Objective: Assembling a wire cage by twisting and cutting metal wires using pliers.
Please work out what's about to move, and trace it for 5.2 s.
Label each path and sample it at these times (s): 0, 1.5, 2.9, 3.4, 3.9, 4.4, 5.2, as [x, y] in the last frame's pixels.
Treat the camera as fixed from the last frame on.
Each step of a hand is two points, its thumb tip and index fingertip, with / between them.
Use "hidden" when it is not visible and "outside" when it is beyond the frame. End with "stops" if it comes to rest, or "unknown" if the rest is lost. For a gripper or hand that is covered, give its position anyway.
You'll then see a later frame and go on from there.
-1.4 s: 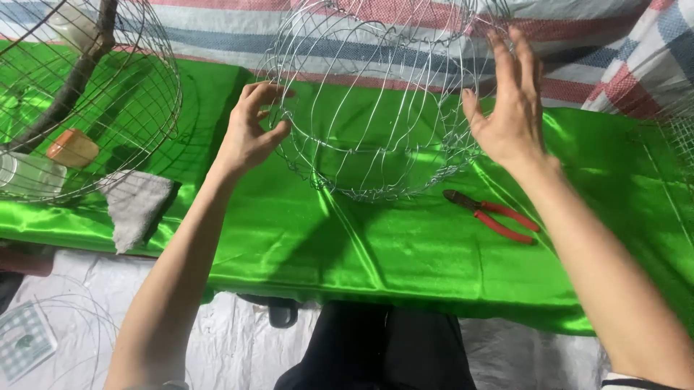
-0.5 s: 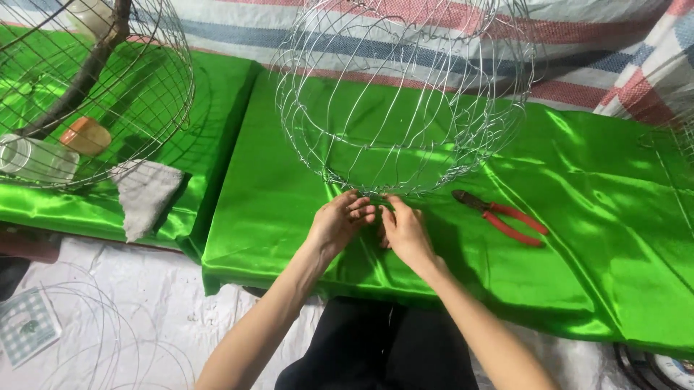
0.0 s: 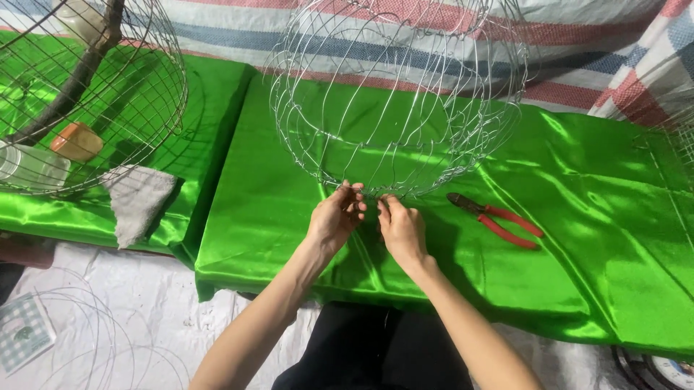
round silver wire cage frame: [398, 81] [392, 59] [392, 61] [394, 69] stops
left hand: [347, 184]/[360, 186] [344, 160]/[355, 155] [370, 184]/[365, 183] [369, 189]/[364, 187] [371, 188]/[368, 186] [369, 189]/[368, 187] [371, 192]/[370, 192]
right hand: [379, 207]/[377, 203] [383, 187]/[377, 184] [379, 185]/[378, 184] [381, 190]/[379, 195] [384, 190]/[379, 189] [390, 192]/[381, 188] [388, 190]/[374, 185]

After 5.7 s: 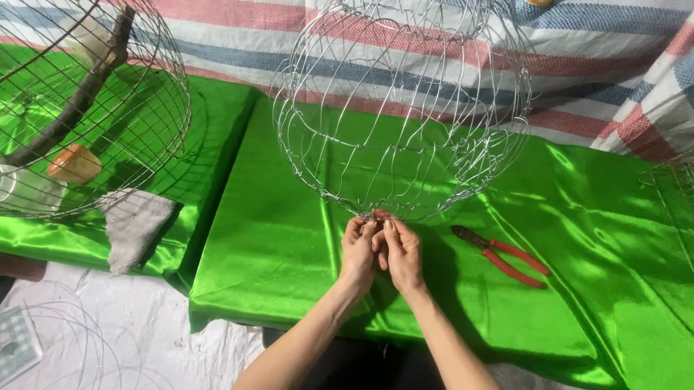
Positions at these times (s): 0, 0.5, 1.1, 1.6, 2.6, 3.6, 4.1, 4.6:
left hand: [374, 217]/[373, 216] [376, 223]/[375, 222] [373, 224]/[373, 222] [373, 220]/[372, 219] [376, 223]/[372, 221] [369, 240]/[365, 228] [343, 233]/[327, 211] [338, 218]/[340, 213]
right hand: [387, 222]/[375, 214] [383, 218]/[368, 208] [369, 221]/[358, 216] [392, 226]/[380, 215] [386, 225]/[375, 233] [431, 231]/[421, 220] [418, 249]/[424, 229] [421, 228]/[412, 225]

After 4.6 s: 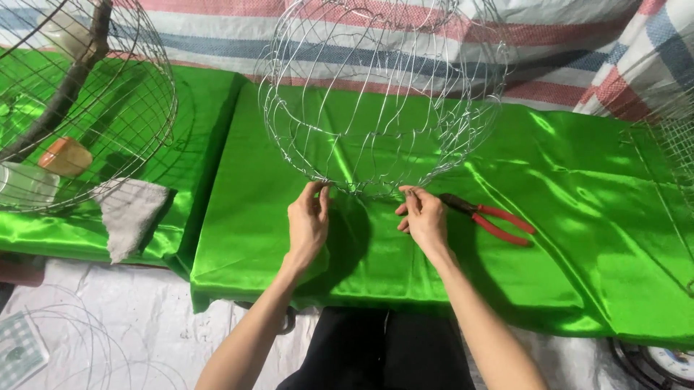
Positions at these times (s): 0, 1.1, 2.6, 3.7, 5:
round silver wire cage frame: [384, 80] [386, 82] [379, 62] [385, 45] [383, 51]
left hand: [328, 189]/[330, 186] [324, 189]/[326, 186] [350, 181]/[357, 179] [357, 159]/[360, 156] [351, 163]/[355, 160]
right hand: [409, 195]/[401, 194] [421, 204]/[418, 193] [374, 183]/[368, 181] [380, 172]/[383, 141] [398, 182]/[406, 174]

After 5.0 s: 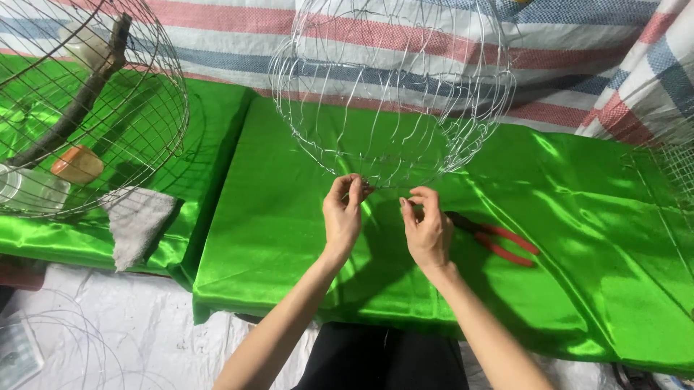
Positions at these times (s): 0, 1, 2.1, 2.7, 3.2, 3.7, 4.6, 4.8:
left hand: [358, 180]/[362, 177] [349, 175]/[345, 166] [352, 177]/[347, 168] [347, 177]/[343, 169] [348, 178]/[345, 169] [350, 178]/[345, 169] stops
right hand: [404, 200]/[412, 192] [399, 188]/[401, 184] [412, 191]/[424, 179] [407, 170]/[415, 151] [415, 171]/[416, 148] [417, 192]/[425, 177] [383, 190]/[377, 190] [385, 191]/[379, 188]

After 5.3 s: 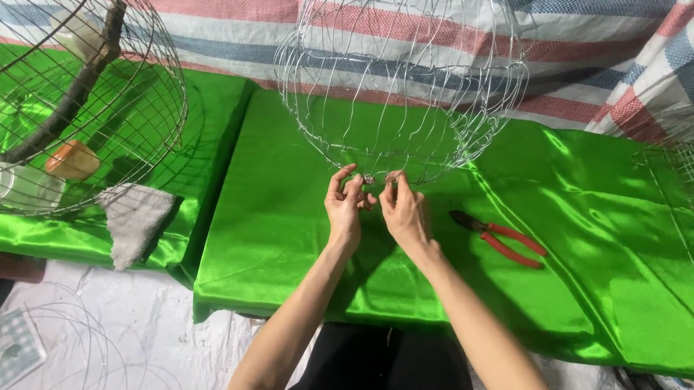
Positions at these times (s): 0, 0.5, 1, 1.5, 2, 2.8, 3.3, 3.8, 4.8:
left hand: [358, 178]/[353, 168] [357, 177]/[353, 167] [356, 175]/[350, 165] [358, 176]/[352, 164] [358, 176]/[351, 165] [365, 180]/[353, 164] [382, 182]/[373, 170] [384, 182]/[372, 174] [382, 182]/[368, 174]
right hand: [390, 188]/[386, 185] [404, 190]/[396, 186] [403, 193]/[399, 184] [399, 189]/[412, 169] [377, 187]/[382, 174] [392, 186]/[389, 179] [387, 188]/[386, 184] [391, 198]/[390, 181] [503, 257]/[503, 228]

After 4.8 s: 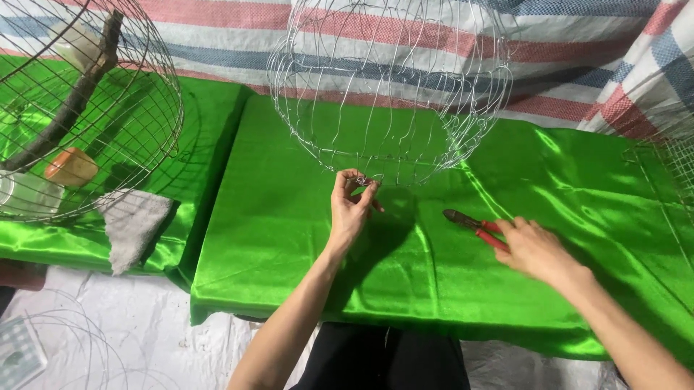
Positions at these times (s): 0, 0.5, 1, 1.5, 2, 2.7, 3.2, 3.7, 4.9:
red-handled pliers: [490, 233] [478, 229] [426, 211] [413, 212] [416, 212] stops
right hand: [498, 258]/[497, 229] [487, 256]/[492, 239] [427, 234]/[442, 221] [411, 231]/[434, 224] [413, 227]/[440, 225] [415, 228]/[445, 227] [414, 228]/[443, 222] [414, 226]/[438, 214] [407, 229]/[426, 198]

